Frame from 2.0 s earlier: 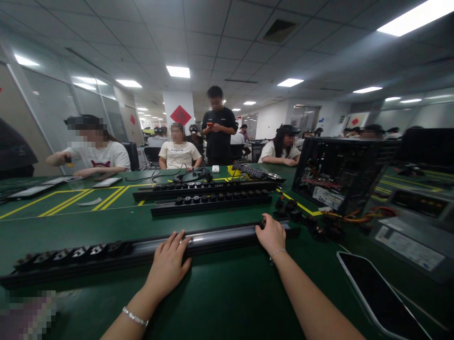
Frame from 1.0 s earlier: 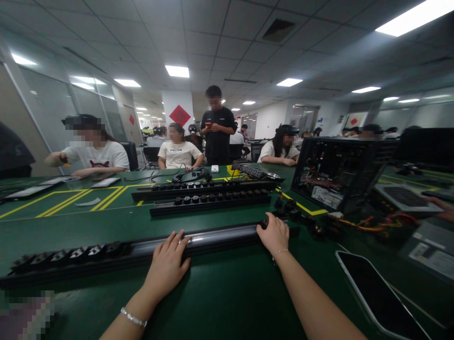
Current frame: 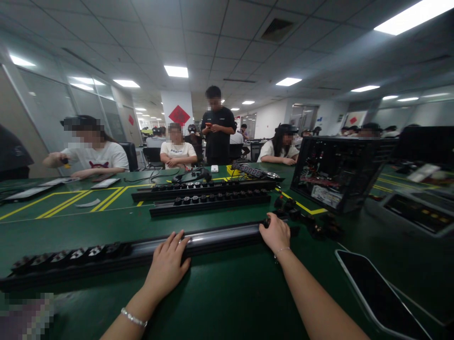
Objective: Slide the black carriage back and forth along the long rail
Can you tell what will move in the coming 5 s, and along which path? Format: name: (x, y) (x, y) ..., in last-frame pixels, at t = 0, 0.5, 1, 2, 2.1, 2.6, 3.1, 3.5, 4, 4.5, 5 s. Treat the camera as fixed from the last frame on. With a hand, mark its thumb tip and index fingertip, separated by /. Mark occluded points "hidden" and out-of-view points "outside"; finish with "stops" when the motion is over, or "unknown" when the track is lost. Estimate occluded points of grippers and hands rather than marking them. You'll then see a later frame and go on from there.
small black carriage: (267, 222) (269, 222) (270, 221) (272, 221) (272, 221) (273, 221) (275, 221) (276, 221) (277, 220) stops
right hand: (263, 224)/(267, 215) (266, 225)/(268, 215) (267, 224)/(270, 215) (268, 223)/(271, 216) (268, 223)/(272, 216) (269, 224)/(272, 215) (269, 221)/(274, 213) (271, 222)/(275, 213) (273, 221)/(277, 213) (274, 221)/(278, 214) (276, 221)/(282, 213)

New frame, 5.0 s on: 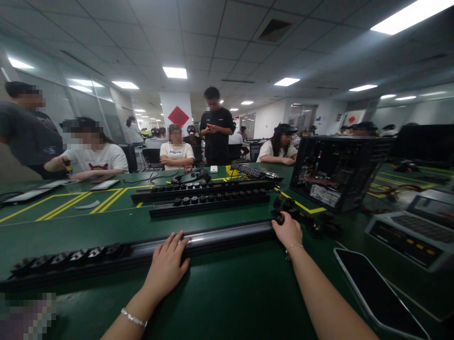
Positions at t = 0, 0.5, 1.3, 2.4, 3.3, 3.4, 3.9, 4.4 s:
small black carriage: (279, 219) (281, 219) (283, 219) (285, 219) (289, 218) stops
right hand: (275, 221)/(281, 213) (276, 221)/(283, 214) (278, 220)/(284, 214) (281, 219)/(284, 214) (283, 219)/(288, 213) (283, 219)/(288, 213) (284, 218)/(289, 214) (286, 219)/(291, 216)

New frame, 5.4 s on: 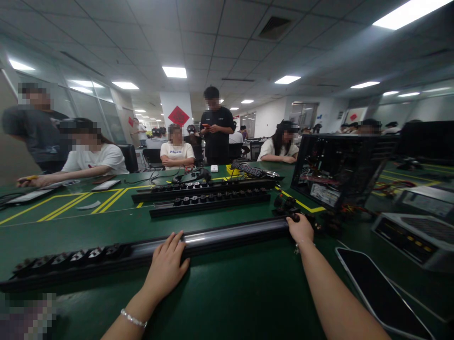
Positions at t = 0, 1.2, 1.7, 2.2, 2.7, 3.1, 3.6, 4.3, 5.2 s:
small black carriage: (295, 217) (308, 218) (323, 217) hidden hidden hidden hidden hidden hidden
left hand: (185, 258)/(187, 245) (186, 256)/(188, 244) (127, 244)/(113, 239) (123, 248)/(117, 241) (124, 248)/(119, 242) (124, 249)/(120, 239) (124, 248)/(123, 237) (126, 248)/(125, 236) (135, 244)/(122, 240)
right hand: (289, 217)/(294, 215) (305, 221)/(307, 214) (312, 223)/(313, 212) (260, 221)/(259, 211) (260, 223)/(254, 220) stops

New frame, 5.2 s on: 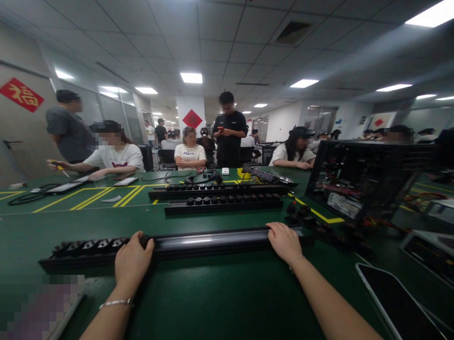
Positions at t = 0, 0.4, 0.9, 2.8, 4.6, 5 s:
small black carriage: (145, 242) (146, 242) (148, 242) (151, 242) (155, 241) (155, 241)
left hand: (151, 238)/(141, 234) (152, 239)/(144, 233) (153, 241)/(142, 232) (155, 247)/(149, 235) (155, 249)/(156, 237) (157, 248)/(156, 235)

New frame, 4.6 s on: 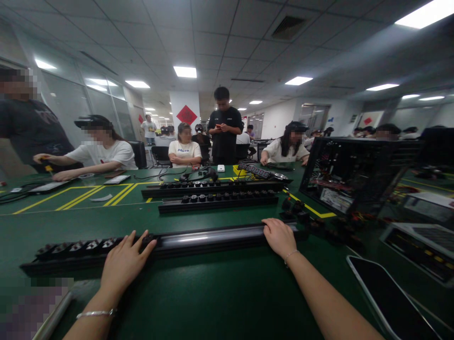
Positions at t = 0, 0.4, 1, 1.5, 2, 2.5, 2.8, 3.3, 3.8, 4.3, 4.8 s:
small black carriage: (148, 240) (149, 240) (151, 240) (152, 240) (153, 239) (154, 239) (154, 239) (155, 239) (157, 240) stops

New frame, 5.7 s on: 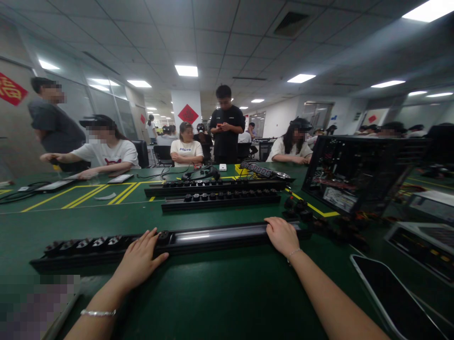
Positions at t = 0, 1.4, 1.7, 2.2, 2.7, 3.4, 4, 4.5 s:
small black carriage: (164, 237) (167, 236) (168, 236) (169, 236) (170, 236) stops

